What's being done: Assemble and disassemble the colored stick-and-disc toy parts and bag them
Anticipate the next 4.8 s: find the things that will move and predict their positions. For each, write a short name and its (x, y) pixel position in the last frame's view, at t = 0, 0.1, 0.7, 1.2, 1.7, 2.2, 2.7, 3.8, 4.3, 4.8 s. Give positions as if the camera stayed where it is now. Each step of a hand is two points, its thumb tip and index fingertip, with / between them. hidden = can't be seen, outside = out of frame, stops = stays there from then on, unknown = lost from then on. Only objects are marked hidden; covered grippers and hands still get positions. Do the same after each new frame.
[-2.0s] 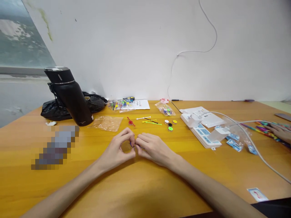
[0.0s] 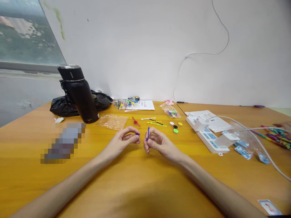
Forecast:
blue toy stick: (148, 138) (148, 136) (157, 121) (158, 124) stops
blue toy disc: (137, 134) (136, 133) (138, 135) (139, 137) (147, 134) (171, 115) (183, 129) stops
red toy stick: (136, 122) (136, 122) (136, 122) (136, 122) (136, 122) (136, 122) (136, 122) (134, 121) (143, 123) (144, 124)
red toy disc: (135, 122) (135, 122) (135, 122) (135, 122) (135, 122) (135, 122) (135, 122) (135, 123) (145, 125) (145, 127)
left hand: (140, 137)/(139, 135) (137, 134)/(138, 132) (140, 136)/(139, 133) (139, 136)/(140, 133) (136, 131)/(141, 137) (137, 132)/(140, 138) (138, 135)/(140, 139) (134, 133)/(134, 133) (146, 126)/(144, 125) (146, 128)/(144, 128)
right hand: (147, 142)/(147, 140) (148, 137)/(146, 135) (159, 127)/(154, 123) (146, 141)/(142, 130) (146, 138)/(143, 132) (169, 118)/(167, 114) (185, 131)/(181, 131) (138, 124)/(140, 127) (147, 127)/(148, 134) (145, 131)/(145, 129)

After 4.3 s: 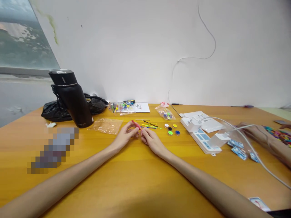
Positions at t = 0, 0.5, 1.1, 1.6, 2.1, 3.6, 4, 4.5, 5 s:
red toy stick: (137, 126) (138, 127) (138, 129) (138, 130) (139, 129) (143, 126) stops
red toy disc: (138, 128) (139, 130) (140, 131) (141, 133) (140, 132) (145, 139) (142, 133) (144, 129) (148, 122)
left hand: (140, 128)/(139, 127) (140, 130)/(139, 130) (141, 132)/(139, 134) (142, 133)/(139, 135) (143, 133)/(141, 136) (145, 139)/(148, 137) (143, 133)/(143, 131) (138, 127)/(139, 130) (140, 134)/(141, 134)
right hand: (141, 129)/(142, 137) (139, 134)/(139, 131) (141, 134)/(141, 135) (143, 134)/(141, 137) (141, 133)/(138, 131) (149, 127)/(146, 127) (147, 128)/(143, 126) (142, 132)/(141, 128) (147, 124)/(147, 120)

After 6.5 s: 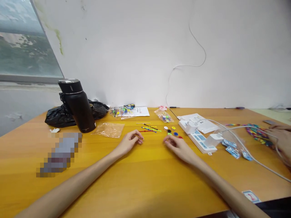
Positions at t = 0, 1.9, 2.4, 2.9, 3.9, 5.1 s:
white toy stick: (143, 124) (146, 123) (141, 121) (137, 127) (139, 130) (141, 134)
white toy disc: (165, 128) (165, 128) (165, 128) (165, 128) (140, 145) (139, 148)
left hand: (139, 138)/(142, 139) (143, 124)/(144, 124) (140, 122)/(139, 123) (137, 128)/(135, 130) (137, 130)/(135, 130) (141, 135)/(139, 135)

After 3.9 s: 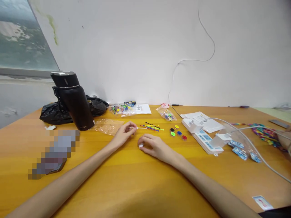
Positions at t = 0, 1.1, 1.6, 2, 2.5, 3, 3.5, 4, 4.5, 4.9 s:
white toy stick: (140, 128) (143, 133) (144, 134) (145, 135) (140, 135) (142, 136) (141, 139) stops
white toy disc: (141, 145) (140, 148) (140, 148) (140, 148) (140, 148) (141, 138) (142, 138) stops
left hand: (137, 129)/(136, 129) (142, 134)/(140, 134) (142, 134)/(140, 134) (143, 135)/(141, 135) (143, 137)/(143, 133) (144, 142)/(142, 138) (145, 142)/(142, 137) (144, 141)/(144, 137) (144, 142)/(143, 138) (145, 142)/(144, 139)

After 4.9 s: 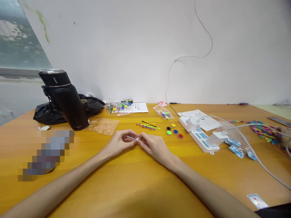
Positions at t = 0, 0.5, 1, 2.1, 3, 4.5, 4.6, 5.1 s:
white toy stick: (135, 139) (135, 131) (138, 126) (112, 140) (110, 138) (134, 132) stops
white toy disc: (137, 139) (135, 132) (139, 128) (113, 140) (111, 137) (134, 133) (133, 134) (134, 132)
clear plastic bag: (103, 127) (103, 127) (103, 127) (103, 127) (103, 127) (109, 125) stops
left hand: (139, 141)/(139, 138) (134, 131)/(134, 131) (133, 129)/(135, 127) (119, 137)/(116, 140) (119, 133)/(112, 134) (116, 137)/(119, 120) (113, 138)/(117, 118) (114, 135)/(118, 119)
right hand: (139, 141)/(140, 142) (142, 135)/(142, 141) (143, 131)/(141, 138) (136, 145)/(140, 149) (136, 145)/(140, 151) (139, 138)/(140, 137) (139, 138)/(139, 138) (141, 137)/(138, 135)

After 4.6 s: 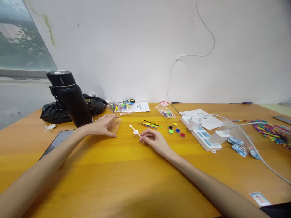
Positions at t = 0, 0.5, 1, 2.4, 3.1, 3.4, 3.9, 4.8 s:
white toy stick: (135, 131) (137, 130) (132, 136) hidden hidden hidden (105, 124) (105, 124)
white toy disc: (135, 133) (137, 130) (133, 134) hidden hidden hidden (106, 124) (106, 124)
clear plastic bag: (112, 125) (112, 125) (129, 135) (133, 137) (116, 125) (115, 125) (110, 124) (110, 124)
green toy stick: (151, 124) (151, 124) (151, 124) (151, 124) (151, 124) (151, 124) (151, 124) (152, 114)
green toy disc: (171, 131) (171, 131) (171, 131) (171, 131) hidden hidden hidden (152, 127)
left hand: (116, 136)/(120, 117) (117, 134)/(120, 118) (134, 147)/(140, 130) (139, 145)/(144, 130) (123, 132)/(127, 117) (125, 132)/(128, 116) (154, 146)/(159, 147) (157, 129)/(152, 126)
right hand: (141, 137)/(141, 137) (143, 135)/(140, 133) (146, 138)/(138, 137) (150, 133)/(143, 135) (157, 128)/(156, 128) (155, 128)/(154, 127) (159, 123)/(158, 124) (151, 115)/(150, 112)

